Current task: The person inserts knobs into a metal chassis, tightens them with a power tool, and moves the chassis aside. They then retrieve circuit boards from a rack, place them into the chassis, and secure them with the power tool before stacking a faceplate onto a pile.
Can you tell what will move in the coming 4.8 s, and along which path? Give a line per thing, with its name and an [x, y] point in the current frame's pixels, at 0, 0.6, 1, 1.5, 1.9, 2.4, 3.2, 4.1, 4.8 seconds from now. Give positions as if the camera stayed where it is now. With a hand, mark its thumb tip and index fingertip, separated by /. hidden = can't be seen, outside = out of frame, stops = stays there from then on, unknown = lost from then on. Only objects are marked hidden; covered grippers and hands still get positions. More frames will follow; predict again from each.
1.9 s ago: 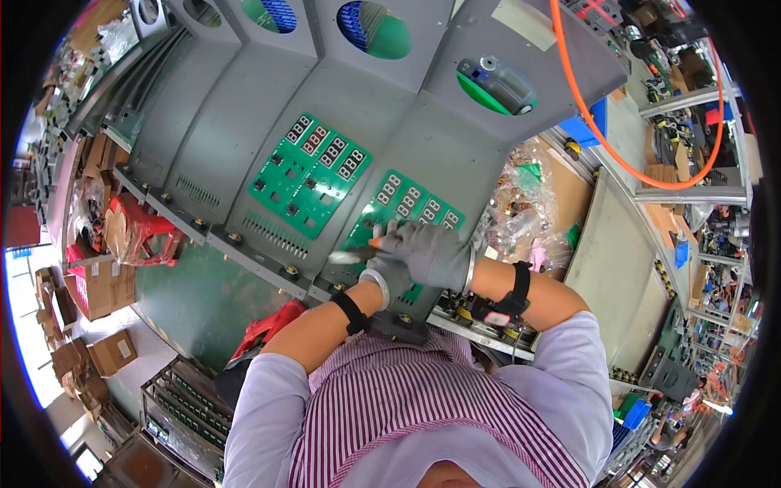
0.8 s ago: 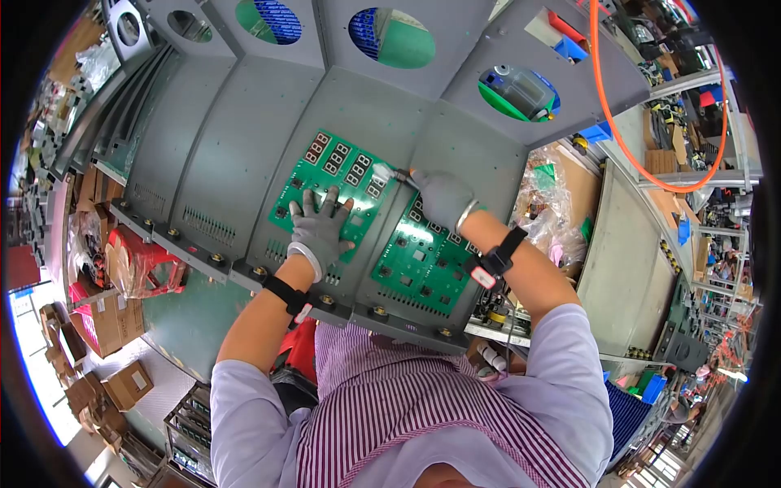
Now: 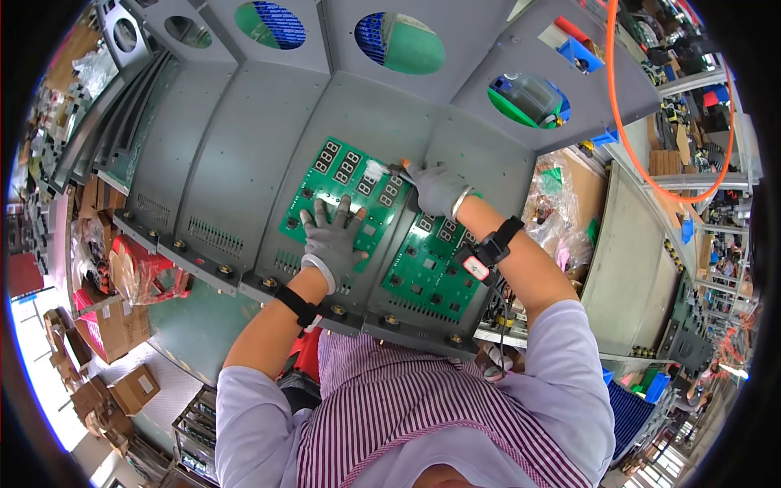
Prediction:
small metal scraping tool: [395, 171] [349, 206] [371, 153] [326, 223] [346, 139] [344, 143] [408, 262] hidden hidden
wad of peeled protective film: [373, 170] [325, 209] [342, 172] [300, 221] [321, 141] [320, 141] [371, 255] [302, 439] [279, 466]
right hand: [428, 195]/[415, 166] [384, 214]/[366, 198] [401, 174]/[396, 149] [367, 223]/[347, 208] [380, 152]/[371, 131] [375, 160]/[372, 141] [456, 285]/[440, 246] [547, 262]/[542, 251] [429, 353]/[418, 325]

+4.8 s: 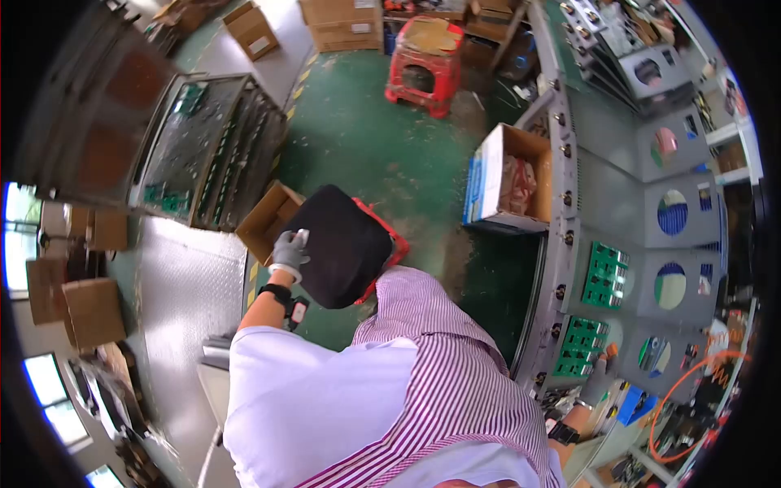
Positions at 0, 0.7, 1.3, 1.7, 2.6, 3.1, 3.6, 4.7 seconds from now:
green display circuit board: [576, 361] [576, 361] [576, 361] [576, 361] [576, 361] [576, 361] [589, 388] [582, 406]
green display circuit board: [585, 333] [585, 333] [585, 333] [585, 333] [585, 333] [585, 333] [618, 362] [578, 443]
left hand: [304, 234]/[307, 236] [537, 173]/[531, 167] [560, 369]/[562, 361] [577, 345]/[586, 324] [576, 340]/[584, 321] [596, 330]/[595, 314] [629, 349]/[630, 345] [601, 415]/[593, 415]
right hand: [603, 359]/[610, 346] [506, 483]/[519, 478] [500, 487]/[508, 485] outside outside/[606, 486] unknown

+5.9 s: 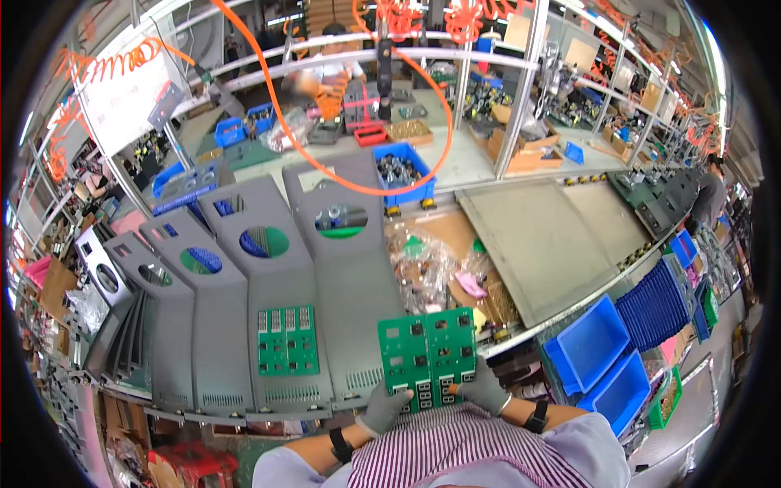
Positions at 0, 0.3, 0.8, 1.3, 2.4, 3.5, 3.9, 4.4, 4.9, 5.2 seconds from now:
green display circuit board: [404, 362] [400, 351] [306, 351] [308, 380] [366, 343] [368, 352] [408, 350] [527, 350] [573, 347] [563, 334]
green display circuit board: [453, 355] [442, 343] [393, 328] [367, 335] [365, 326] stops
left hand: [412, 392]/[411, 376] [411, 379]/[410, 366] [318, 369]/[315, 356] [312, 396]/[311, 383] [374, 355]/[369, 343] [375, 366]/[375, 353] [407, 364]/[409, 350] [539, 363]/[534, 359] [585, 365]/[575, 352] [580, 343]/[571, 334]
right hand: [450, 389]/[465, 359] [442, 376]/[457, 353] [399, 347]/[402, 326] [372, 351]/[372, 343] [555, 89]/[563, 92] [530, 54]/[517, 54] [584, 197]/[578, 183] [669, 360]/[667, 358] [691, 306]/[689, 318] [691, 309]/[686, 325]

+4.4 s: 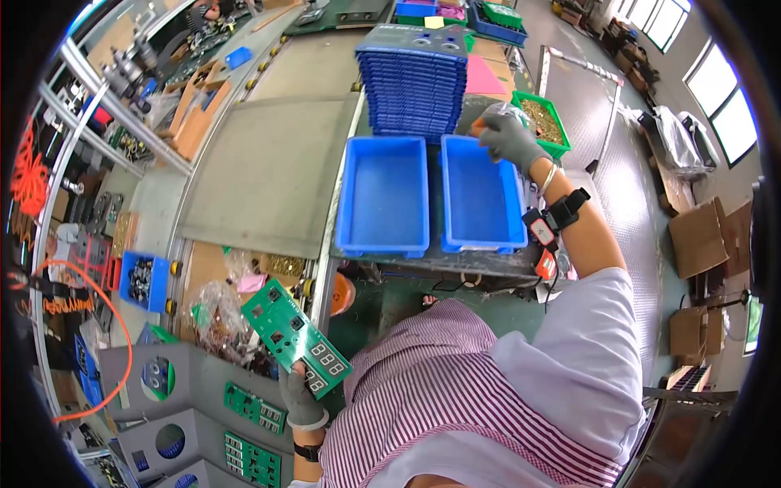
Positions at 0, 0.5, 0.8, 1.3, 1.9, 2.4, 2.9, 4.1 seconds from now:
green display circuit board: [294, 338] [332, 271] [308, 271] [278, 233] [256, 282] [254, 292] hidden [360, 167]
grey and blue faceplate: [412, 41] [412, 41] [410, 39] [411, 36] [428, 42] [432, 33] [309, 194] [361, 173]
left hand: [295, 364]/[301, 346] [342, 305]/[329, 289] [309, 296]/[306, 280] [270, 254]/[276, 240] [258, 301]/[261, 285] [255, 309]/[254, 294] [287, 244]/[297, 222] [340, 202]/[353, 177]
right hand: [477, 135]/[475, 130] [451, 47]/[464, 58] [455, 49]/[469, 67] [469, 51]/[468, 64] [470, 62]/[477, 56] [482, 41]/[490, 44] [341, 89]/[331, 85] [477, 133]/[470, 136]

